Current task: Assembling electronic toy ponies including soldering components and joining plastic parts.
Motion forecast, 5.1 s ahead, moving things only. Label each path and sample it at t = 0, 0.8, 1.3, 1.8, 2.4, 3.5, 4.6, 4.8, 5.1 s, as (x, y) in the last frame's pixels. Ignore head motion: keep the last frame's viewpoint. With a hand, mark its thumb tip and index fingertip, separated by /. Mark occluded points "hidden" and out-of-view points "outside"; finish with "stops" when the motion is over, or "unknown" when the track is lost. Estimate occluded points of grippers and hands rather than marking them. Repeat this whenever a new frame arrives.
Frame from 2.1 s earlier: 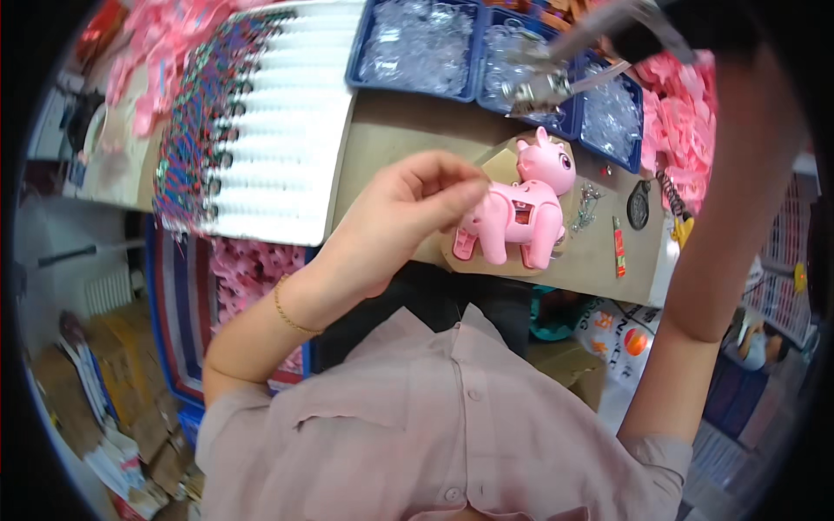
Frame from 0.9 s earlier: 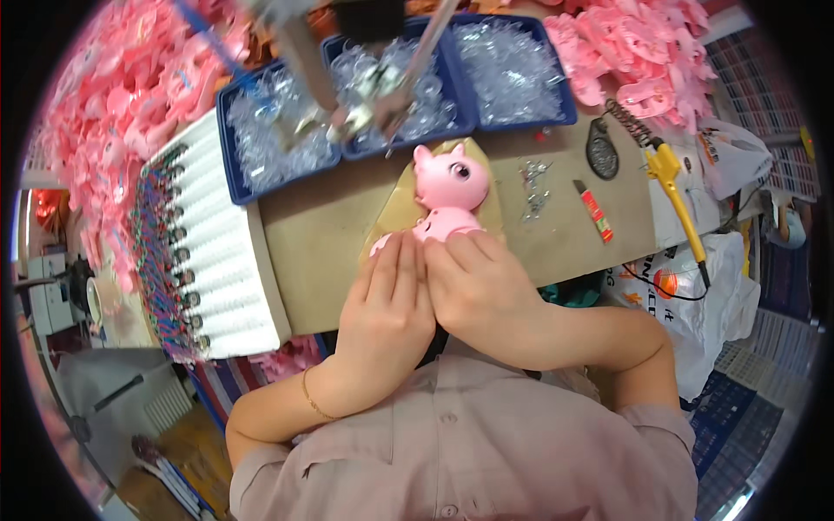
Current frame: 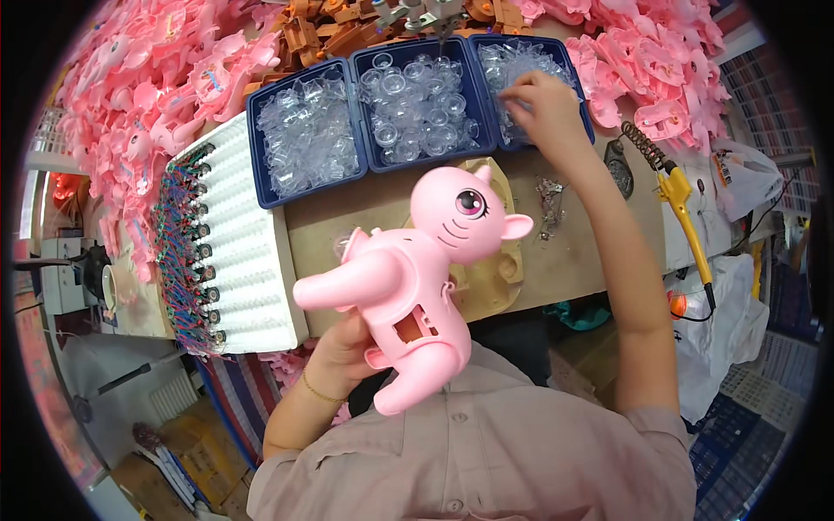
assembled pink toy pony: (410, 280) (369, 300) (392, 295) (426, 328) (413, 308) hidden hidden hidden hidden
small clear plastic cover: (504, 102) (391, 340) hidden hidden hidden hidden hidden hidden hidden
left hand: (350, 315)/(409, 259) (374, 358)/(384, 299) (431, 375)/(394, 287) (400, 331)/(397, 299) (319, 287)/(438, 310) (293, 43)/(291, 41) (301, 28)/(294, 12) (269, 32)/(273, 21) (245, 73)/(248, 78)
right hand: (512, 109)/(506, 94) (403, 351)/(398, 328) (390, 368)/(394, 277) (519, 266)/(451, 259) (459, 384)/(428, 189) (650, 70)/(614, 98) (636, 29)/(638, 24) (640, 57)/(638, 49) outside

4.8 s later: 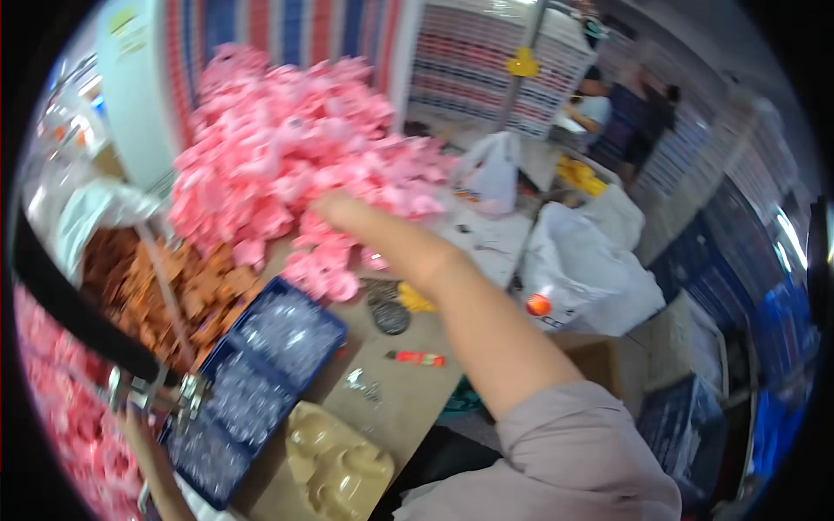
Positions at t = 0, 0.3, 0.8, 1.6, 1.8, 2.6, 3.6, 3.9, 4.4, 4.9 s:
pink pony half shell: hidden (311, 121) (323, 455) (316, 486) stops
orange gearbox module: hidden hidden outside (319, 514) (330, 516) (314, 498) (323, 503) (343, 481) (321, 487) (321, 487)
left hand: (126, 387)/(121, 373) (136, 427)/(140, 431) outside (332, 520)/(291, 497) (305, 513)/(316, 493) (338, 500)/(323, 484) (328, 504)/(301, 492) (354, 487)/(318, 476) outside outside
right hand: (342, 199)/(337, 193) (288, 134)/(306, 125) (341, 519)/(312, 506) (342, 482)/(316, 464) (341, 483)/(325, 477) (338, 471)/(327, 457) (325, 497)/(303, 470) (331, 478)/(320, 457) (357, 448)/(352, 438) (385, 411)/(391, 415)

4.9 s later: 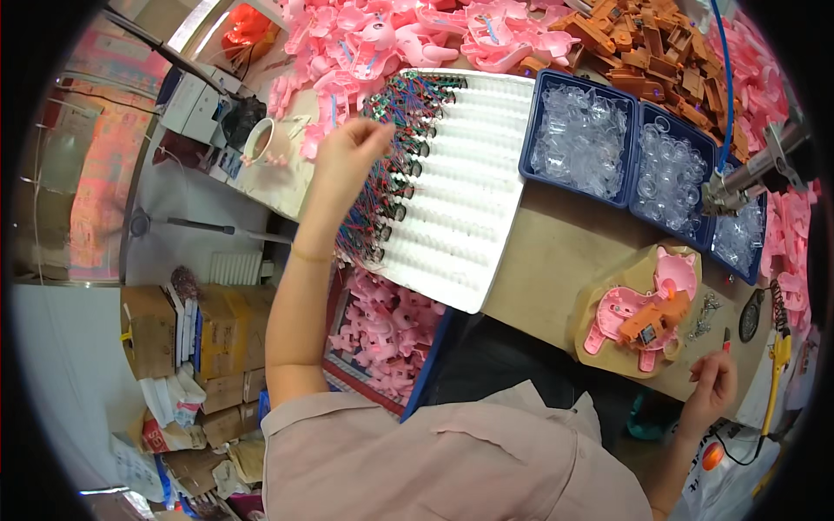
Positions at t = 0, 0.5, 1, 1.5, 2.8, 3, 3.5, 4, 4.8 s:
wire harness with small speaker: hidden hidden (421, 70) (599, 320) (609, 347) (576, 373) (572, 275) (581, 289) (595, 312)
yellow soldering gun: (779, 358) (779, 358) (779, 358) (779, 358) (779, 358) (779, 358) (779, 358) (775, 360) (707, 422)
left hand: (395, 129)/(390, 134) (421, 72)/(406, 67) (398, 58)/(408, 53) (583, 331)/(584, 289) (587, 347)/(592, 336) (560, 379)/(560, 367) (564, 287)/(561, 263) (566, 286)/(566, 281) (608, 344)/(611, 338)
right hand: (710, 360)/(702, 364) (714, 349)/(707, 355) (698, 368)/(694, 376) (650, 376)/(659, 355) (631, 334)/(625, 329) (586, 326)/(584, 309) (703, 374)/(709, 360) (750, 341)/(760, 326) (700, 459)/(731, 422)

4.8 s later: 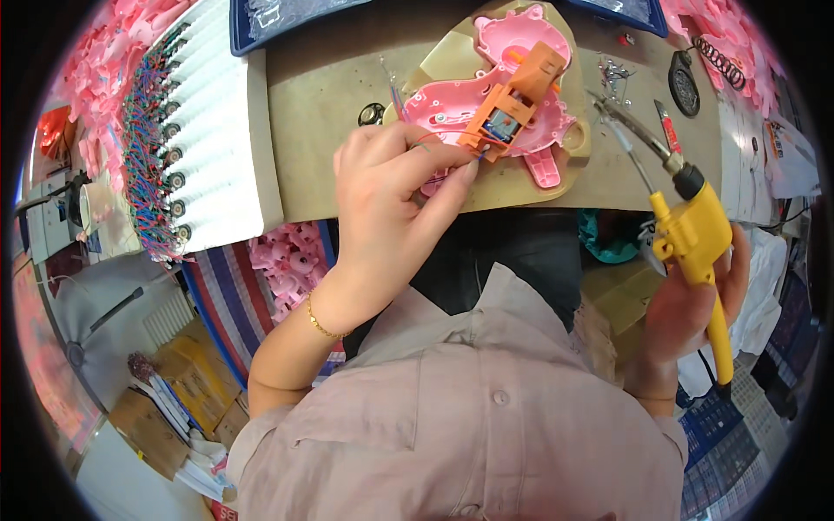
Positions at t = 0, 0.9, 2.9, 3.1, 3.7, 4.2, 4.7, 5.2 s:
wire harness with small speaker: (410, 141) (420, 153) (435, 130) (439, 132) (436, 134) (414, 137) (440, 142) (448, 157)
yellow soldering gun: (695, 234) (623, 287) (629, 241) (625, 244) (642, 246) (689, 228) (699, 232) (656, 254)
left hand: (460, 173)/(459, 162) (464, 169)/(459, 166) (469, 148)/(460, 148) (468, 154)/(459, 154) (469, 156)/(458, 153) (399, 104)/(375, 52) (473, 170)/(472, 160) (479, 162)/(474, 159)
right hand: (707, 296)/(728, 224) (622, 359)/(686, 279) (644, 332)/(693, 238) (648, 318)/(691, 223) (647, 331)/(685, 235) (685, 291)/(712, 229) (707, 296)/(730, 240) (649, 348)/(696, 262)

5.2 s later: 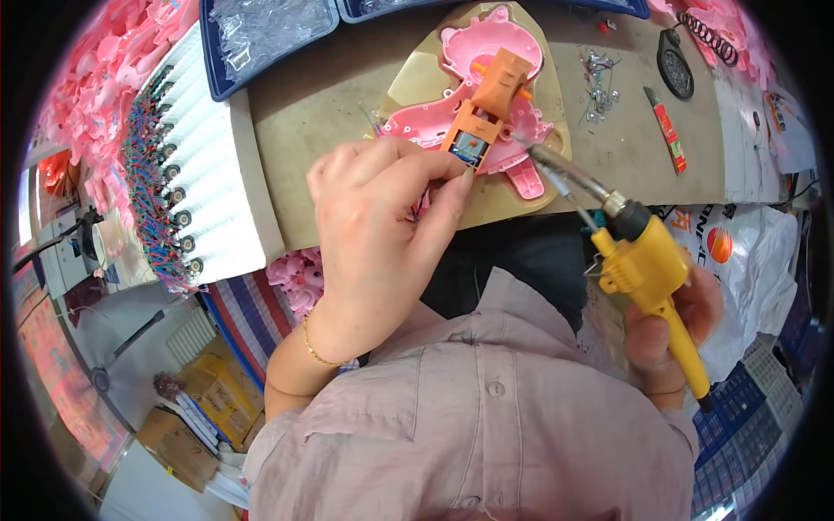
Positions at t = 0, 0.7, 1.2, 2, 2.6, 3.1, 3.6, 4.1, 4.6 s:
orange gearbox module: (486, 109) (486, 109) (486, 109) (458, 131) (455, 116) stops
wire harness with small speaker: (424, 182) (417, 186) (428, 185) (397, 200) hidden hidden hidden hidden hidden
yellow soldering gun: (644, 263) (599, 277) (661, 244) (704, 226) (640, 235) (629, 233) (635, 243) (662, 214) (740, 93)
left hand: (456, 182)/(449, 181) (451, 179)/(435, 179) (453, 186)/(447, 175) (421, 103)/(417, 89) (473, 149)/(464, 144) (471, 147)/(461, 149) (474, 150)/(461, 149) (470, 154)/(452, 149) (349, 110)/(340, 100)
right hand: (643, 357)/(692, 264) (630, 362)/(682, 281) (656, 322)/(701, 248) (715, 277)/(740, 234) (645, 321)/(698, 237) (623, 312)/(679, 241) (633, 330)/(668, 241) (667, 268)/(693, 209) (710, 68)/(722, 47)

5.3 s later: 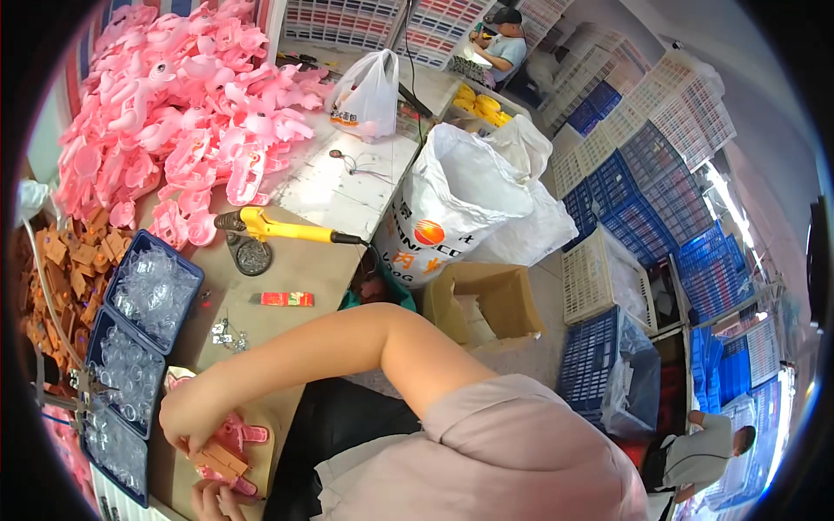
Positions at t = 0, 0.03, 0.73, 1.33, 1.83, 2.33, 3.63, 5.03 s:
orange gearbox module: (216, 457) (217, 460) (232, 440) (246, 461) (258, 478) stops
left hand: (225, 489)/(215, 483) (226, 491)/(216, 484) (230, 489)/(217, 477) (233, 501)/(216, 499) (250, 497)/(221, 485) (253, 502)/(226, 483) (179, 457)/(173, 451) (199, 458)/(190, 455)
right hand: (196, 456)/(192, 455) (197, 455)/(192, 454) (229, 416)/(216, 410) (225, 474)/(212, 475) (225, 472)/(214, 469) (218, 468)/(201, 456) (149, 455)/(134, 432) (224, 448)/(217, 444)

